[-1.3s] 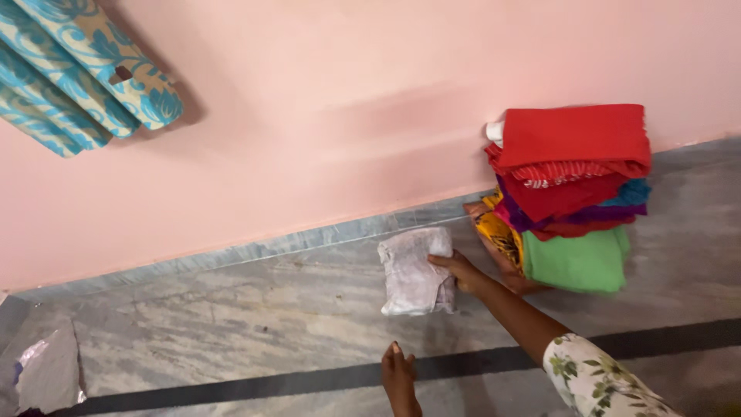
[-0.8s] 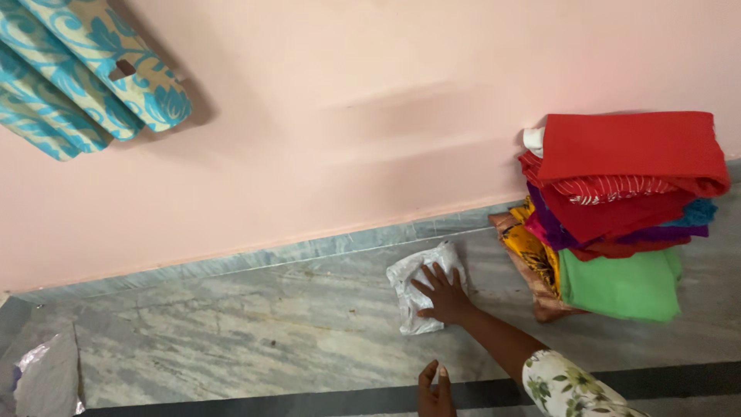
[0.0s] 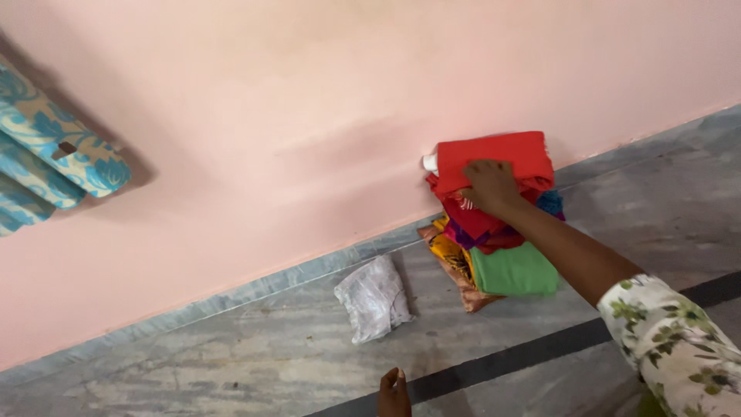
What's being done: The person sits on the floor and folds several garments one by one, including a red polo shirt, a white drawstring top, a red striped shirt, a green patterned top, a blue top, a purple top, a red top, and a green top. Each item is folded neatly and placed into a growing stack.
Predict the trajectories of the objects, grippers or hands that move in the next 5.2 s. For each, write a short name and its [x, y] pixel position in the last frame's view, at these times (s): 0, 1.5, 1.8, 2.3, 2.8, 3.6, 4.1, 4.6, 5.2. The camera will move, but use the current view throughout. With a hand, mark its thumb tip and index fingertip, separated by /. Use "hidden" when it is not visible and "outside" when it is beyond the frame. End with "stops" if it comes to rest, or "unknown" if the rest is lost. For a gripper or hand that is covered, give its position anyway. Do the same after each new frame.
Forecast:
red polo shirt: [493, 156] [475, 393] [481, 388] [499, 380] [499, 378] [476, 321] [480, 324] [494, 404] [461, 379]
left hand: [401, 362]/[393, 364] [453, 413]/outside [469, 402]/[456, 405] [491, 398]/[471, 378] [495, 403]/[476, 379] [357, 330]/[355, 320] [314, 382]/[305, 366] outside outside/[394, 412]
right hand: [462, 194]/[464, 170] [515, 410]/[504, 387] [509, 415]/[494, 382] [489, 386]/[473, 373] [489, 400]/[484, 377] [527, 234]/[525, 229] [583, 244]/[573, 234] [560, 374]/[554, 373] [516, 389]/[500, 336]

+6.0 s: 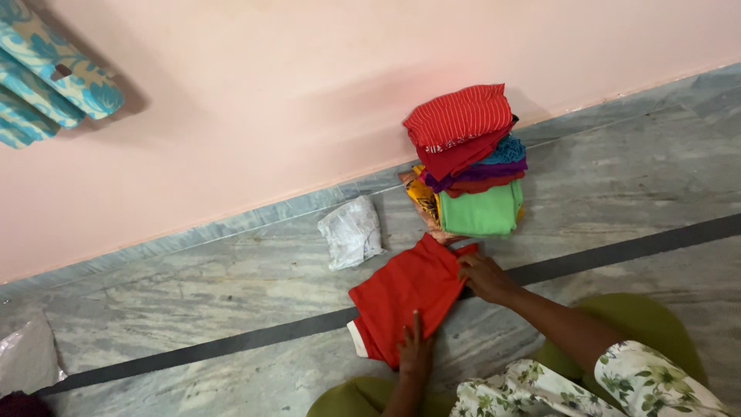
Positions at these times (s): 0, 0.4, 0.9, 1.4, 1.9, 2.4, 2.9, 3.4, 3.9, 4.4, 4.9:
red polo shirt: [408, 298] [413, 297] [410, 291] [379, 253] [341, 222] stops
red striped garment: [460, 124] [460, 124] [460, 124] [460, 124] [460, 124] [460, 124] [458, 118] [456, 103] [429, 171] [416, 268] [428, 306]
left hand: [428, 346]/[433, 329] [406, 309]/[392, 288] [408, 292]/[384, 253] [365, 286]/[348, 260] [331, 251]/[298, 232] [360, 286]/[350, 257] [446, 320]/[440, 298] [423, 313]/[419, 302] [364, 300]/[372, 288] [293, 333]/[298, 327] [420, 365]/[402, 320]
right hand: [467, 284]/[463, 280] [437, 315]/[436, 305] [441, 275]/[436, 284] [422, 247]/[420, 234] [376, 226]/[377, 205] [386, 265]/[377, 236] [447, 150]/[437, 110] [484, 55]/[476, 41] [412, 100]/[410, 79] [469, 202]/[464, 191] [437, 321]/[436, 293]

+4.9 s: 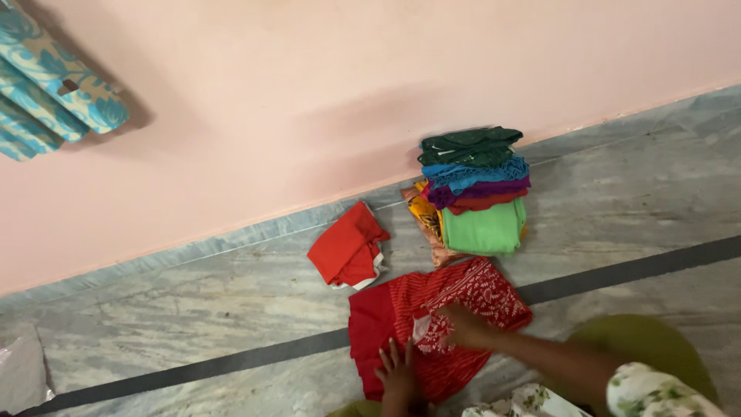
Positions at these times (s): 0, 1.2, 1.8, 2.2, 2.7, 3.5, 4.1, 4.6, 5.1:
red striped garment: [431, 327] [421, 329] [421, 331] [420, 329] [418, 328] [421, 315] [397, 326] [385, 326] [388, 324]
left hand: [422, 388]/[403, 340] [376, 346]/[363, 327] [330, 349]/[292, 344] [344, 384]/[305, 393] [329, 372]/[328, 385] [343, 329]/[320, 321] [495, 351]/[451, 315] [445, 321]/[450, 319] [423, 331]/[413, 325]
right hand: [440, 343]/[438, 313] [557, 267]/[560, 257] [542, 308]/[526, 274] [538, 300]/[561, 252] [542, 273]/[551, 268] [549, 273]/[550, 262] [481, 281]/[476, 265] [453, 301]/[468, 293] [448, 300]/[444, 289]

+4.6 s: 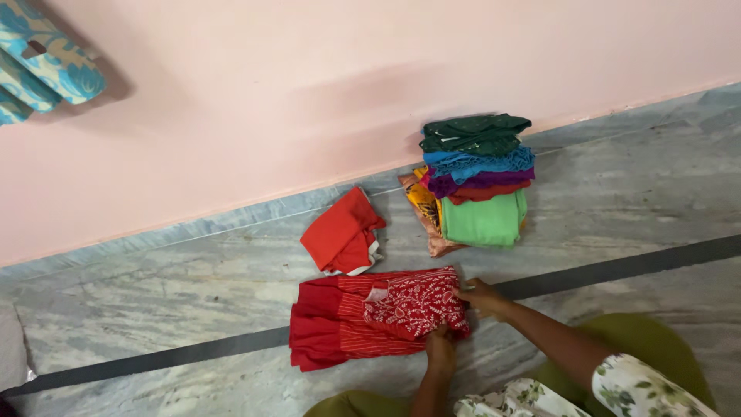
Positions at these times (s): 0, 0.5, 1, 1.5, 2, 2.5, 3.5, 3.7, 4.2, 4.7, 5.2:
red striped garment: [382, 315] [386, 314] [404, 312] [424, 313] [413, 316] [363, 250] [352, 229] stops
dark green patterned top: [475, 134] [475, 134] [475, 134] [475, 134] [475, 134] [475, 134] [478, 127] [485, 128] [443, 137] [429, 303] [426, 311]
left hand: [443, 313]/[448, 310] [420, 322]/[411, 315] [436, 316]/[439, 314] [414, 320]/[429, 315] [386, 315]/[382, 318] [339, 279]/[338, 266] [374, 293]/[380, 288] [378, 303]/[385, 295] [378, 310]/[385, 302] [430, 336]/[405, 309] [392, 306]/[391, 307]
right hand: [453, 293]/[467, 285] [447, 292]/[443, 281] [446, 284]/[445, 270] [439, 288]/[438, 285] [429, 309]/[428, 284] [378, 229]/[382, 200] [448, 144]/[458, 110] [474, 143]/[475, 126] [487, 148]/[483, 131] [468, 323]/[465, 300] [472, 322]/[469, 301]

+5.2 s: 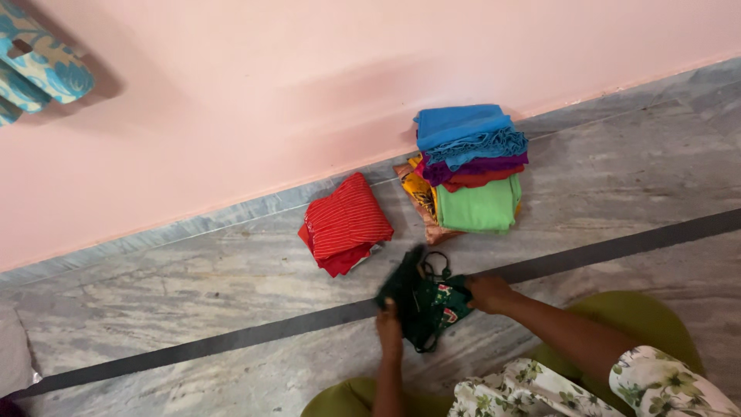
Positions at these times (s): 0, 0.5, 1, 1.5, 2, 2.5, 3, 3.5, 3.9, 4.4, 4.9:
dark green patterned top: [424, 299] [401, 304] [400, 306] [408, 303] [410, 309] [413, 314] [411, 313] [413, 312] [413, 314] [410, 311] [397, 311]
left hand: [389, 296]/[389, 297] [378, 303]/[346, 308] [416, 313]/[408, 310] [412, 313]/[408, 305] [446, 358]/[442, 343] [464, 378]/[460, 364] [465, 378]/[460, 363] [467, 377]/[462, 363] [467, 377]/[462, 363] [462, 364]/[459, 352] [464, 374]/[459, 359]
right hand: [470, 308]/[465, 287] [461, 295]/[459, 265] [458, 276]/[450, 257] [485, 274]/[480, 265] [469, 278]/[478, 247] [511, 231]/[509, 226] [460, 258]/[463, 258] [435, 288]/[434, 271] [450, 309]/[450, 305] [452, 280]/[458, 265] [408, 334]/[402, 324]

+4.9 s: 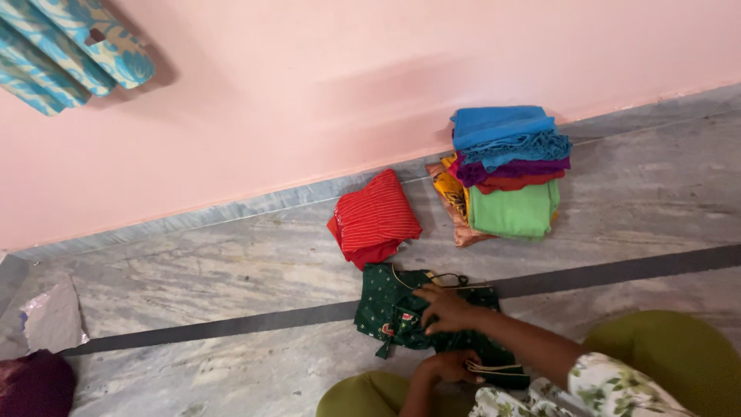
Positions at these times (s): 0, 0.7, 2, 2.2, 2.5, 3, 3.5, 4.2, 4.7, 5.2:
dark green patterned top: [421, 313] [431, 316] [423, 309] [424, 309] [424, 308] [423, 308] [422, 305] [451, 312] [448, 317] [433, 275]
left hand: [487, 384]/[482, 368] [491, 388]/[487, 372] [389, 309]/[377, 307] [385, 314]/[375, 310] [384, 314]/[379, 312] [383, 315]/[380, 313] [420, 307]/[391, 297] [455, 316]/[464, 321] [430, 318]/[443, 318] [371, 301]/[372, 296]
right hand: [431, 337]/[426, 326] [447, 316]/[441, 304] [485, 285]/[482, 281] [486, 281]/[479, 281] [483, 277]/[478, 278] [482, 291]/[482, 281] [480, 286]/[485, 283] [476, 274]/[469, 262] [472, 337]/[444, 313] [443, 255]/[437, 262]

